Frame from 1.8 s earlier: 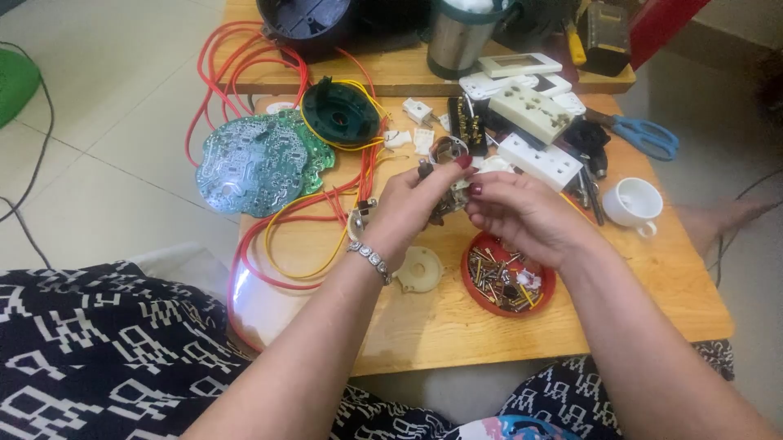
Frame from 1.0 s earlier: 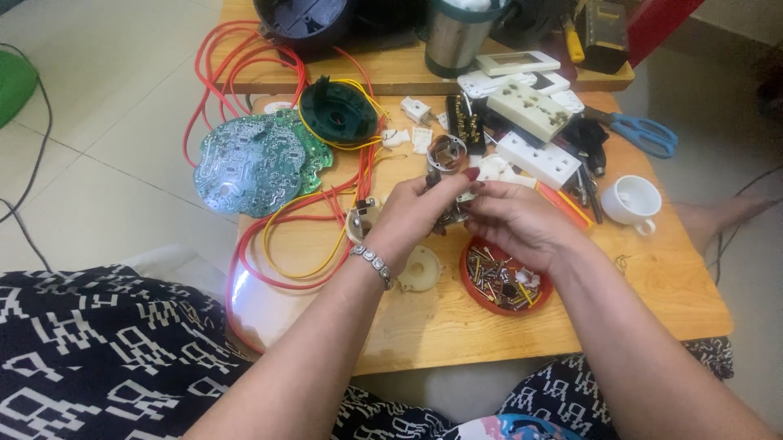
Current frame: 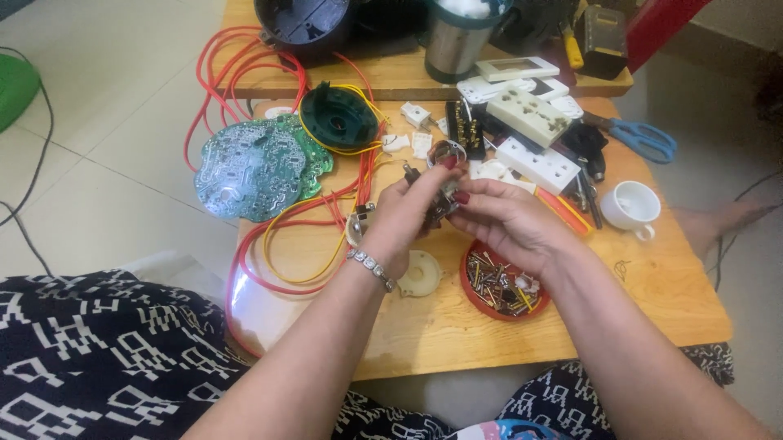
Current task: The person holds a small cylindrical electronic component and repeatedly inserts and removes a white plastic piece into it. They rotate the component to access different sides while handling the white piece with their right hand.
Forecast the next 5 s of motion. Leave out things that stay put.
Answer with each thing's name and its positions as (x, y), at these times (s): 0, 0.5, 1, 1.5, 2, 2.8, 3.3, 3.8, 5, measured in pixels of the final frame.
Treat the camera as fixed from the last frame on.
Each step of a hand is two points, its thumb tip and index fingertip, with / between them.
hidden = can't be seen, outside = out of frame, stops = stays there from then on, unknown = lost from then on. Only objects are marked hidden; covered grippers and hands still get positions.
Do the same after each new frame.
motor rotor with metal bracket: (439, 204) (445, 207) (443, 203) (441, 198) (443, 204) (431, 198) (428, 188) stops
left hand: (461, 170)/(447, 190) (468, 181)/(460, 190) (468, 170)/(458, 185) (468, 164)/(457, 183) (464, 171)/(456, 184) (458, 162)/(444, 184) (423, 132)/(453, 152) (430, 136)/(459, 158) (442, 147)/(440, 172)
right hand: (462, 198)/(459, 186) (459, 198)/(459, 192) (466, 191)/(462, 186) (465, 186)/(459, 181) (461, 188)/(456, 184) (455, 190)/(451, 185) (457, 176)/(456, 174) (452, 181)/(452, 176) (459, 176)/(459, 167)

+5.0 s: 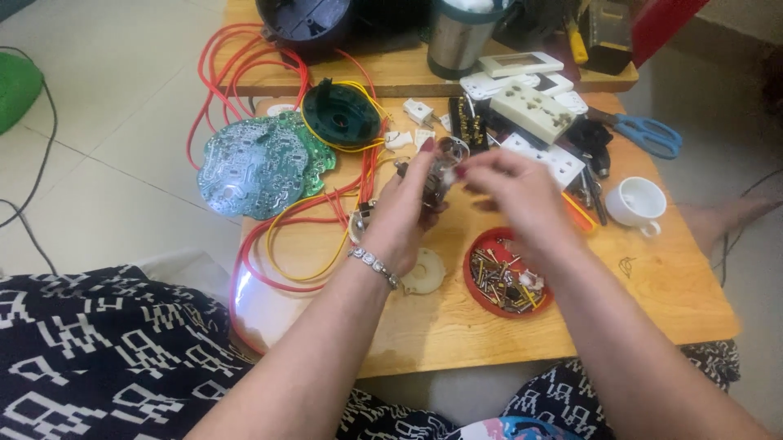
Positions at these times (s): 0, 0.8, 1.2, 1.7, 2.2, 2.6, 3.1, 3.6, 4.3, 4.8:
motor rotor with metal bracket: (432, 187) (437, 188) (436, 188) (416, 180) (411, 185) (408, 185) (409, 175) (418, 172) (410, 179) (429, 185)
small white wad: (449, 177) (445, 170) (444, 168) (429, 193) (421, 167) (407, 188) (406, 182) (425, 156) (422, 185) (438, 176)
left hand: (443, 143)/(441, 169) (444, 142)/(448, 158) (442, 141)/(448, 165) (404, 132)/(423, 154) (396, 133)/(434, 165) (393, 145)/(427, 170) (392, 152)/(425, 165) (396, 135)/(433, 156) (390, 139)/(433, 154) (416, 151)/(448, 172)
right hand: (460, 172)/(460, 164) (457, 180)/(454, 174) (456, 180)/(449, 174) (446, 184)/(440, 178) (432, 177)/(427, 163) (420, 190)/(414, 182) (416, 179)/(416, 181) (438, 159)/(434, 153) (434, 190)/(429, 180) (451, 171)/(442, 164)

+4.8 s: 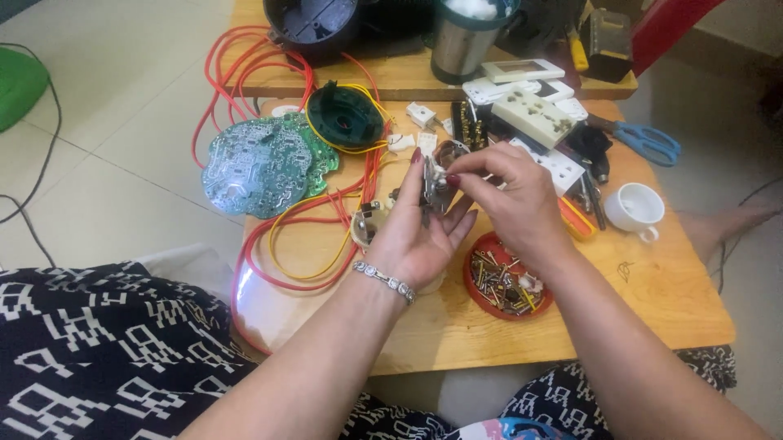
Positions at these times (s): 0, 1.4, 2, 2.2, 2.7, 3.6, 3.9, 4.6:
motor rotor with metal bracket: (433, 187) (416, 158) (399, 167) (375, 156) (388, 170) (401, 196) (374, 192) (374, 192)
cylindrical metal stator with copper coils: (451, 154) (451, 154) (451, 154) (451, 154) (471, 157) (464, 166) (458, 160) (424, 178)
small white wad: (443, 177) (477, 160) (473, 176) (478, 165) hidden hidden hidden (475, 163)
left hand: (421, 153)/(452, 174) (455, 165)/(431, 157) (407, 187)/(405, 159) (393, 177)/(378, 157) (383, 183)/(391, 166) (392, 195)/(397, 190) (412, 130)/(404, 131) (397, 147)/(425, 166)
right hand: (456, 173)/(447, 166) (491, 172)/(487, 163) (486, 181)/(475, 171) (492, 174)/(479, 157) (467, 188)/(467, 163) (465, 193)/(462, 174) (461, 190)/(461, 169) (482, 178)/(471, 151)

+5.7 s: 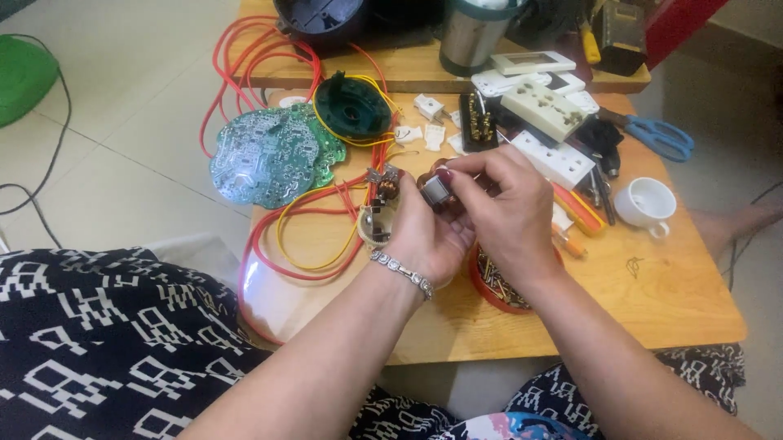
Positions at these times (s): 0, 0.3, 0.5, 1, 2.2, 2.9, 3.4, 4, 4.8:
small white wad: (442, 170) (447, 164) (440, 176) (450, 166) (452, 175) (453, 174) (444, 177) (464, 172) (462, 169)
left hand: (397, 164)/(452, 185) (392, 164)/(448, 183) (392, 161)/(444, 184) (394, 162)/(447, 182) (419, 148)/(459, 187) (424, 147)/(459, 178) (428, 142)/(460, 175) (418, 142)/(454, 172) (427, 143)/(449, 175)
right hand: (449, 176)/(448, 163) (459, 170)/(454, 158) (452, 179)/(446, 166) (464, 169)/(463, 159) (464, 177)/(464, 172) (465, 179)/(465, 170) (460, 180)/(456, 171) (476, 178)/(472, 169) (476, 167)/(470, 167)

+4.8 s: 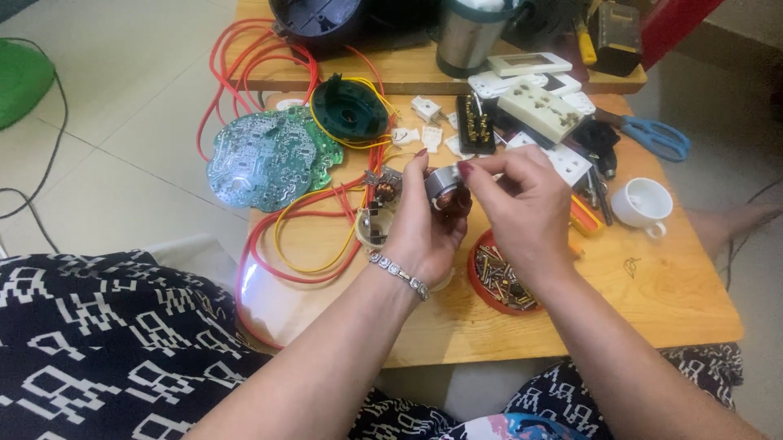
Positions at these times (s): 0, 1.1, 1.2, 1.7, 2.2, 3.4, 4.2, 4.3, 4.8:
small white wad: (459, 169) (443, 175) (442, 176) (454, 177) (451, 176) hidden hidden hidden (453, 181)
left hand: (423, 143)/(445, 175) (410, 141)/(444, 177) (406, 142)/(447, 176) (417, 137)/(453, 177) (417, 140)/(452, 183) (400, 137)/(444, 176) (418, 132)/(459, 167) (415, 133)/(459, 167) (404, 146)/(447, 172)
right hand: (473, 167)/(466, 167) (454, 180)/(449, 172) (454, 178)/(450, 172) (466, 175)/(466, 173) (459, 179)/(458, 174) (452, 184)/(439, 178) (456, 178)/(445, 170) (455, 181)/(444, 171) (469, 179)/(457, 170)

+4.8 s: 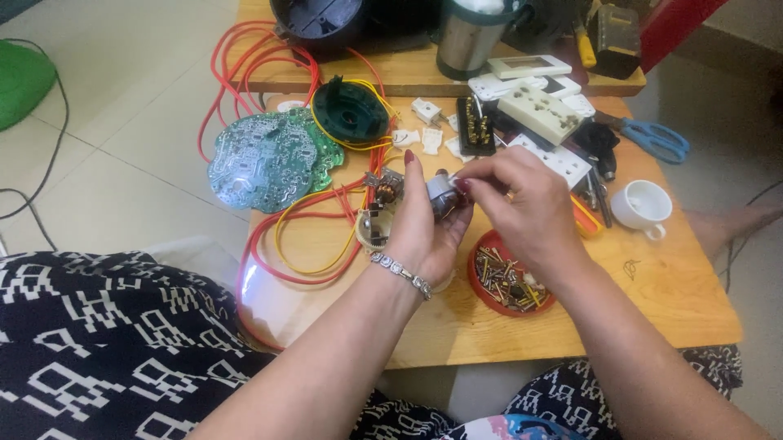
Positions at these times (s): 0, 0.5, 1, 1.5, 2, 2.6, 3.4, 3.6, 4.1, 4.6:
left hand: (406, 147)/(449, 173) (403, 154)/(444, 183) (410, 149)/(445, 176) (412, 148)/(446, 176) (397, 150)/(440, 171) (391, 147)/(435, 168) (422, 133)/(452, 171) (425, 136)/(453, 173) (421, 141)/(451, 177) (415, 145)/(452, 183)
right hand: (470, 180)/(459, 171) (471, 181)/(463, 173) (465, 183)/(457, 173) (453, 189)/(446, 180) (462, 185)/(447, 176) (465, 187)/(454, 179) (472, 182)/(463, 169) stops

